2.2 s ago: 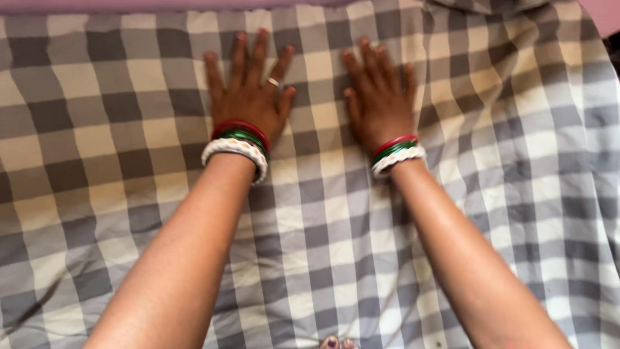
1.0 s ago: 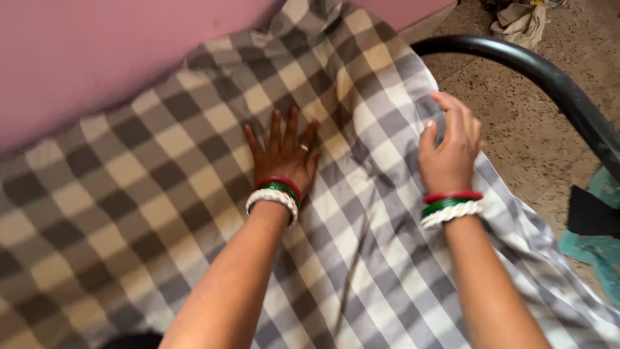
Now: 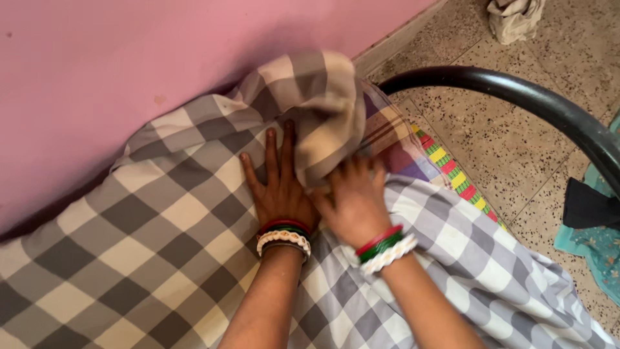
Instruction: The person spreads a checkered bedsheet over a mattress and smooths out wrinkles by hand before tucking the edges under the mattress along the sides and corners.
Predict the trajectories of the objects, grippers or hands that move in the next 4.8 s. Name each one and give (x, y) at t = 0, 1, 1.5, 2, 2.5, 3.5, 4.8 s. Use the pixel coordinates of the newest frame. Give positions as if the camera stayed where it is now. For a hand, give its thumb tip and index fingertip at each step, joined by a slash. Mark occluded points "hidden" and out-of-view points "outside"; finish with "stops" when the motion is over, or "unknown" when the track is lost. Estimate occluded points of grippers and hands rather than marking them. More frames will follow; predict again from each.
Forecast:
grey and white checkered bedsheet: (291, 228) (318, 201) (318, 194) (312, 185) (302, 233) (255, 249) (236, 243)
left hand: (308, 183)/(302, 149) (308, 174)/(314, 132) (302, 177)/(308, 135) (299, 169)/(299, 129) (297, 177)/(292, 134) (212, 102)/(203, 66) (235, 70)/(231, 48)
right hand: (321, 191)/(329, 161) (408, 92)/(396, 57) (322, 66)/(316, 36) (309, 42)/(317, 29) (296, 80)/(311, 72) (369, 73)/(386, 46) (291, 20)/(279, 6)

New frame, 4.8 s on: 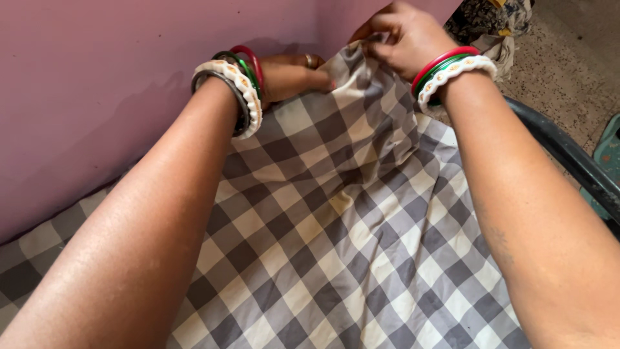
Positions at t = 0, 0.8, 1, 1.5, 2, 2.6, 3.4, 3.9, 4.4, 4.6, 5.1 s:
grey and white checkered bedsheet: (315, 223) (321, 211) (321, 208) (322, 211) (347, 214) (355, 204) (386, 214) (394, 285) (423, 307) (406, 287) (395, 236)
left hand: (335, 79)/(318, 64) (351, 53)/(333, 69) (316, 47)/(307, 43) (387, 62)/(345, 80) (367, 148)/(365, 111) (364, 160)/(358, 118) (351, 160)/(340, 115) (382, 214)/(382, 169) (435, 240)/(427, 197) (416, 214)/(407, 175) (400, 200)/(390, 159)
right hand: (372, 42)/(361, 31) (390, 20)/(395, 43) (432, 9)/(438, 62) outside/(447, 32) (431, 9)/(429, 41) (405, 39)/(414, 44) (445, 168)/(467, 138) (440, 180)/(464, 164) (507, 196)/(476, 186) (494, 180)/(467, 184) (439, 155)/(439, 145)

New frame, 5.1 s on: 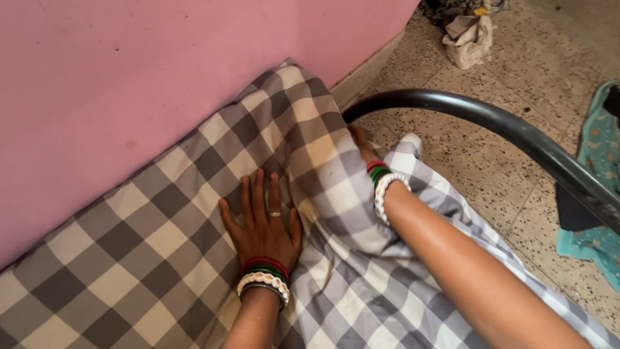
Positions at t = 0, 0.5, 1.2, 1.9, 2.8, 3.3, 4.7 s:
grey and white checkered bedsheet: (305, 247) (300, 259) (295, 263) (327, 334) (319, 252) (303, 261) (304, 250)
left hand: (292, 211)/(272, 173) (287, 211)/(260, 172) (288, 210)/(263, 171) (312, 231)/(250, 198) (314, 173)/(307, 138) (305, 169)/(298, 133) (297, 193)/(296, 157)
right hand: (342, 153)/(343, 143) (296, 156)/(297, 136) (282, 156)/(290, 124) (285, 155)/(275, 140) (333, 131)/(347, 119) (350, 126)/(362, 115) (285, 90)/(299, 96)

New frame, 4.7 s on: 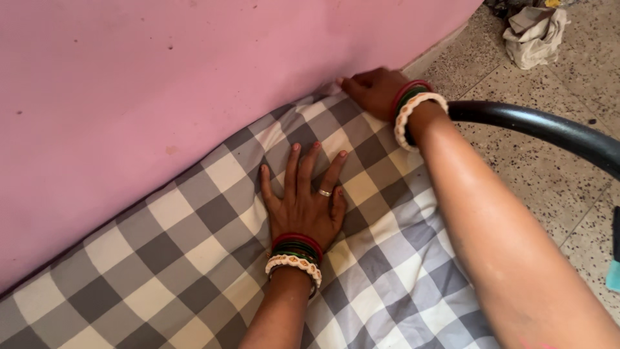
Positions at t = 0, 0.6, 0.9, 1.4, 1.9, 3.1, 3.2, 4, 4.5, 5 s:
grey and white checkered bedsheet: (334, 247) (331, 241) (335, 240) (350, 259) (372, 329) outside (350, 348) (372, 310) (361, 294) (354, 316)
left hand: (336, 187)/(342, 149) (334, 184)/(340, 147) (326, 179)/(323, 135) (326, 177)/(322, 133) (373, 264)/(367, 224) (457, 340)/(471, 300) (460, 341)/(474, 300) (352, 255)/(359, 222) (354, 272)/(357, 234) (352, 269)/(355, 230)
right hand: (340, 75)/(350, 83) (396, 49)/(392, 45) (352, 99)/(355, 75) (396, 209)/(409, 169) (400, 226)/(402, 189) (576, 330)/(560, 305) (580, 325)/(569, 307) (447, 193)/(447, 182) (412, 154)/(427, 152) (387, 260)/(390, 221)

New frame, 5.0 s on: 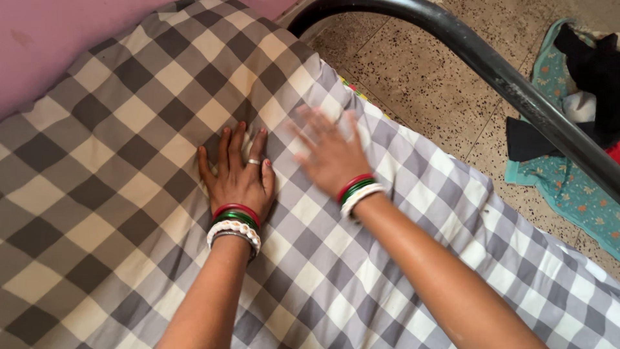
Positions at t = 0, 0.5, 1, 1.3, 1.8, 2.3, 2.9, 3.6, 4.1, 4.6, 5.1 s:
grey and white checkered bedsheet: (276, 204) (290, 220) (273, 188) (287, 179) (295, 202) (246, 221) (193, 258) (156, 213) (157, 251) outside outside
left hand: (267, 164)/(262, 130) (273, 144)/(258, 113) (372, 136)/(377, 116) (257, 83)/(230, 58) (336, 122)/(337, 104) (178, 200)/(166, 166) (124, 219)/(98, 186) (55, 201)/(14, 176) (40, 206)/outside (51, 255)/(3, 221) outside
right hand: (297, 153)/(292, 118) (398, 129)/(399, 135) (409, 123)/(406, 131) (409, 122)/(407, 131) (409, 122)/(406, 130) (409, 117)/(412, 129) (178, 185)/(152, 153) (134, 151)/(95, 120) outside (92, 258)/(50, 225) (137, 229)/(100, 194)

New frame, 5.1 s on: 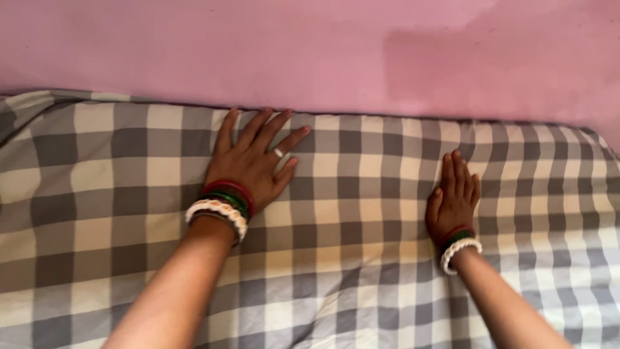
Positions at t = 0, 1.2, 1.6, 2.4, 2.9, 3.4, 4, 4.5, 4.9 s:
grey and white checkered bedsheet: (310, 228) (302, 285) (303, 326) (292, 337) (214, 346) outside outside outside (213, 345)
left hand: (293, 160)/(305, 125) (133, 220)/(135, 174) (225, 289)/(229, 243) (195, 313)/(200, 271) (42, 336)/(34, 294) outside/(135, 325) (71, 341)/(59, 311) outside/(156, 303) outside/(177, 312)
right hand: (438, 190)/(448, 156) (461, 282)/(488, 270) (245, 295)/(255, 252) (231, 315)/(239, 275) (333, 312)/(344, 282) outside/(160, 318) (311, 315)/(317, 279) (316, 312)/(322, 276) (316, 309)/(323, 273)

